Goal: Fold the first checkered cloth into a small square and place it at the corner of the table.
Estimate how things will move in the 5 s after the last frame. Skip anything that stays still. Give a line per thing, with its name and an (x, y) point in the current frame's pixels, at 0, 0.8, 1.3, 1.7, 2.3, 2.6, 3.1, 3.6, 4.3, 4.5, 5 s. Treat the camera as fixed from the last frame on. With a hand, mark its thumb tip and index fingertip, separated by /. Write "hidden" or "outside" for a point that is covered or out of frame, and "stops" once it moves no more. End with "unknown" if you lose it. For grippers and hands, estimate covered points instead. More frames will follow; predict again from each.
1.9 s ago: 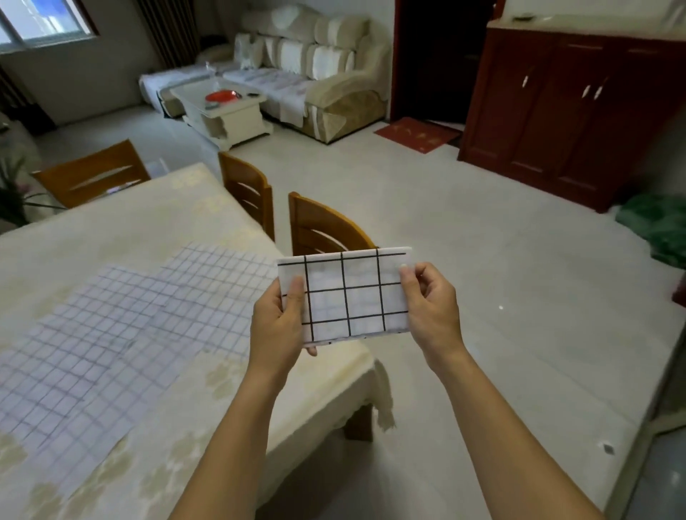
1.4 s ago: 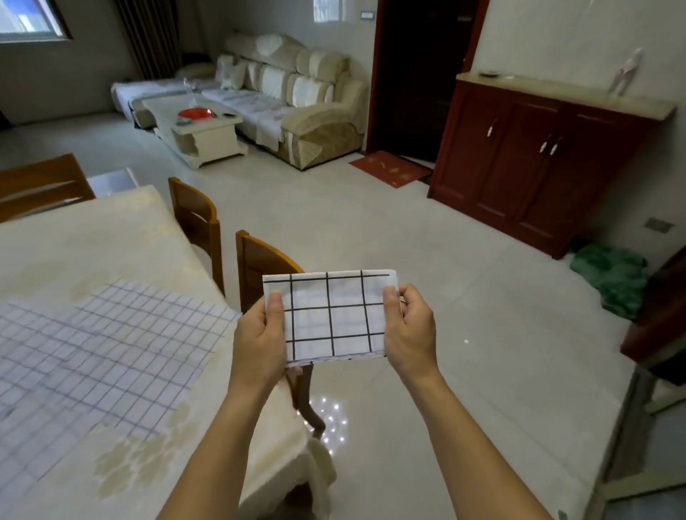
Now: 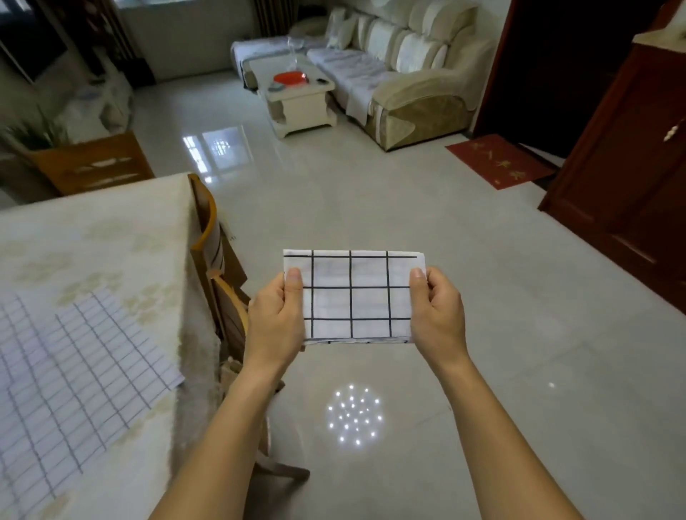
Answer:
small folded white checkered cloth: (353, 297) (350, 179) (348, 141) (335, 111) (260, 88) (245, 87) (206, 63) (137, 64) (98, 92) (109, 104) (109, 131)
left hand: (292, 268)/(310, 296) (303, 162)/(316, 188) (311, 126)/(322, 148) (304, 94)/(308, 122) (229, 82)/(242, 95) (218, 82)/(229, 86) (180, 57)/(191, 63) (113, 61)/(124, 71) (91, 94)/(110, 97) (111, 105)/(126, 106) (116, 134)/(133, 143)
right hand: (416, 269)/(424, 300) (391, 152)/(395, 176) (379, 120)/(381, 136) (357, 95)/(364, 105) (277, 71)/(284, 79) (259, 72)/(266, 82) (214, 51)/(223, 61) (141, 51)/(149, 55) (81, 92)/(87, 98) (85, 106)/(95, 114) (79, 132)/(91, 135)

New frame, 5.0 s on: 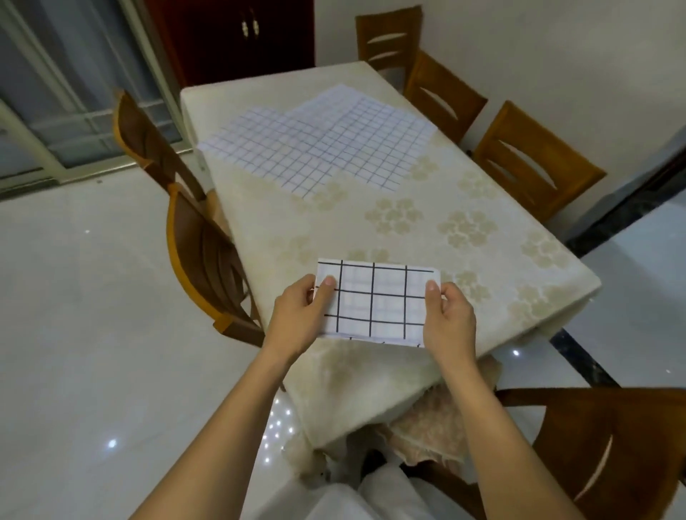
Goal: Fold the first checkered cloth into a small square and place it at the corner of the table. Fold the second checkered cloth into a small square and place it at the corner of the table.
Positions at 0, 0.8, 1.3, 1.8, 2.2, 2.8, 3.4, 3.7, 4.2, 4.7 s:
small folded white checkered cloth: (375, 302) (350, 362) stops
left hand: (331, 274)/(320, 302) (307, 372)/(305, 369) (311, 374)/(307, 378) (305, 380)/(300, 380) (263, 359)/(261, 365) outside outside outside outside (7, 7)/(9, 12)
right hand: (432, 281)/(431, 309) (389, 357)/(389, 354) (387, 355)/(393, 346) (389, 357)/(398, 349) (325, 337)/(325, 332) (3, 256)/(14, 250) outside (6, 107)/(16, 113) outside (48, 13)/(55, 22)

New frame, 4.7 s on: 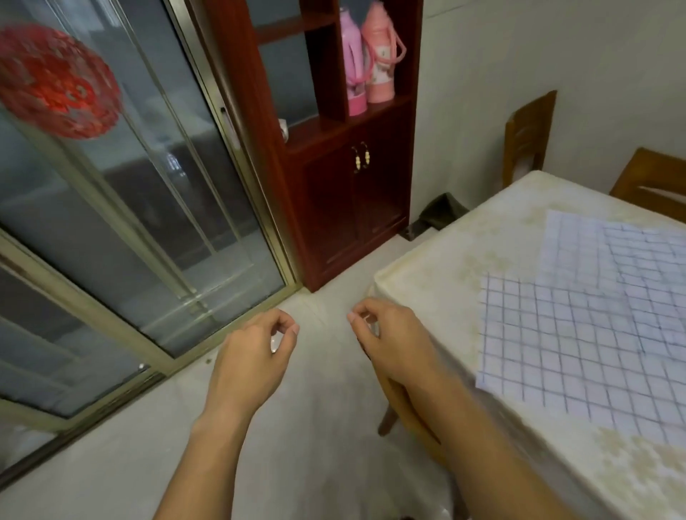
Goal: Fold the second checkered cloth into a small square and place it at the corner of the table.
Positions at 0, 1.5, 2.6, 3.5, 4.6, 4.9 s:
white cloth with black grid: (654, 289) (654, 289) (654, 289) (654, 289) (683, 292) (653, 285)
left hand: (294, 325)/(297, 332) (330, 126)/(331, 129) (495, 128)/(496, 127) (581, 187)/(592, 196) (600, 239)/(632, 246) (610, 228)/(607, 235)
right hand: (352, 313)/(350, 316) (357, 135)/(360, 140) (505, 144)/(508, 151) (552, 194)/(555, 205) (615, 274)/(643, 286) (590, 258)/(612, 271)

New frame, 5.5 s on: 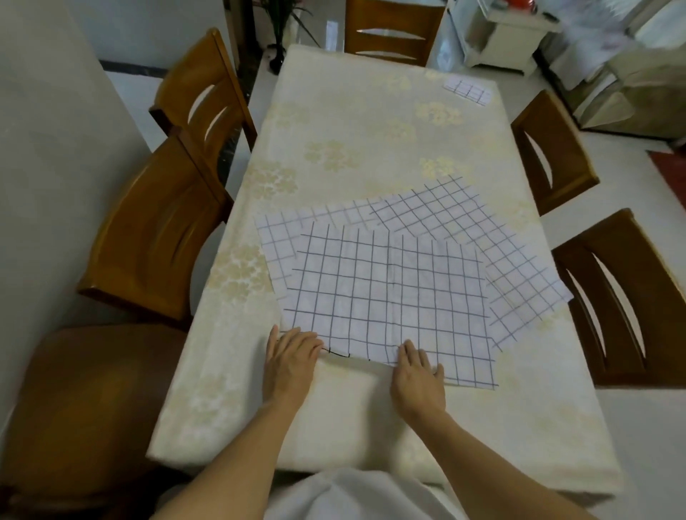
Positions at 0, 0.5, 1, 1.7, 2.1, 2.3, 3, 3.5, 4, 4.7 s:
white cloth with black grid: (390, 297) (415, 338) (420, 360) (411, 345) (411, 345) (411, 345) (405, 343) (416, 345) (420, 342) (419, 337)
left hand: (315, 347)/(319, 349) (366, 406)/(371, 385) (416, 443)/(408, 409) (417, 359)/(409, 326) (418, 332)/(413, 301) (417, 335)/(412, 305) (433, 356)/(423, 320) (422, 340)/(412, 313) (422, 318)/(413, 289) (438, 313)/(429, 285)
right hand: (402, 365)/(405, 342) (441, 434)/(445, 394) (445, 453)/(450, 412) (422, 381)/(432, 348) (428, 339)/(441, 313) (429, 340)/(440, 313) (494, 359)/(520, 374) (522, 340)/(523, 345) (534, 338)/(519, 355) (526, 330)/(514, 328)

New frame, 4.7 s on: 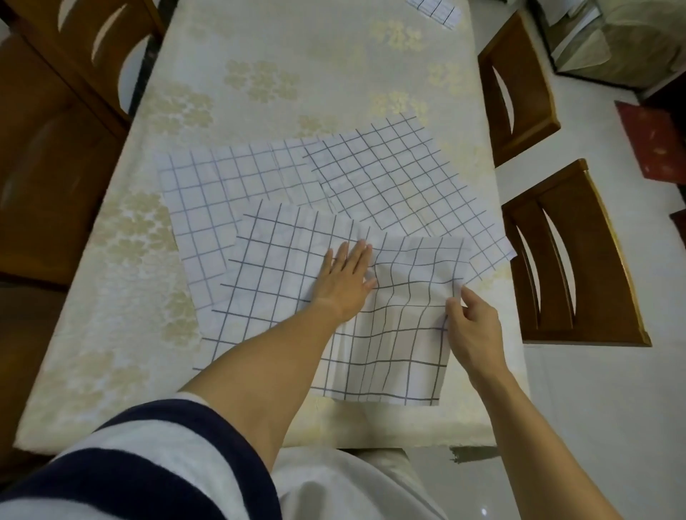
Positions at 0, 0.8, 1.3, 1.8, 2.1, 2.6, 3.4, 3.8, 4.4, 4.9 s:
white cloth with black grid: (348, 300) (343, 301) (298, 298) (295, 301) (299, 296) (296, 295) (283, 293) (301, 288) (330, 275) (320, 281)
left hand: (371, 274)/(363, 242) (350, 245)/(344, 239) (264, 243)/(309, 260) (252, 267)/(243, 252) (258, 259)/(247, 234) (247, 278)/(244, 255) (329, 305)/(324, 272) (357, 328)/(342, 284) (294, 325)/(324, 291) (298, 308)/(304, 275)
right hand: (454, 296)/(442, 293) (398, 280)/(402, 245) (273, 282)/(285, 241) (323, 330)/(335, 295) (326, 334)/(339, 301) (339, 310)/(346, 283) (340, 294)/(344, 298) (362, 289)/(362, 298) (338, 328)/(330, 331) (339, 299)/(337, 288)

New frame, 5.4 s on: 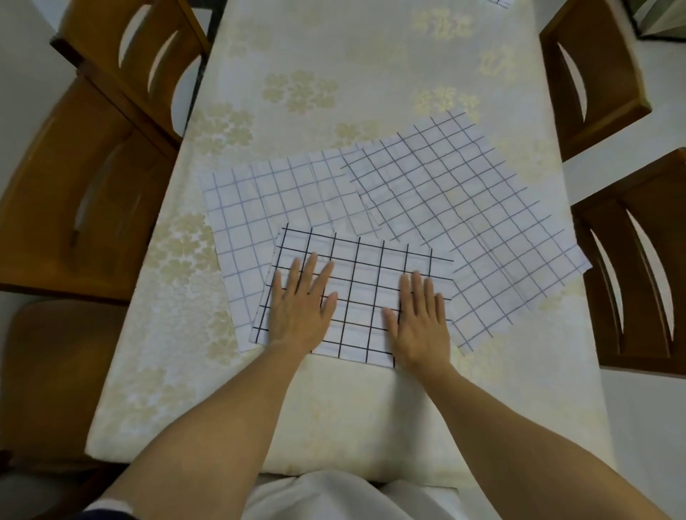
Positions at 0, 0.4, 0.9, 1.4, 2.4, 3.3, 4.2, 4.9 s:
white cloth with black grid: (357, 297) (358, 295) (362, 297) (366, 301) (388, 328) (340, 325) (337, 321) (328, 321)
left hand: (331, 291)/(322, 259) (350, 267)/(343, 236) (349, 323)/(345, 285) (364, 337)/(354, 295) (392, 318)/(391, 284) (355, 287)/(364, 314) (302, 302)/(289, 276) (351, 335)/(331, 296)
right hand: (389, 308)/(409, 277) (363, 268)/(375, 243) (355, 307)/(365, 274) (432, 347)/(463, 323) (472, 352)/(470, 366) (336, 339)/(347, 300) (355, 369)/(361, 333) (375, 315)/(385, 283)

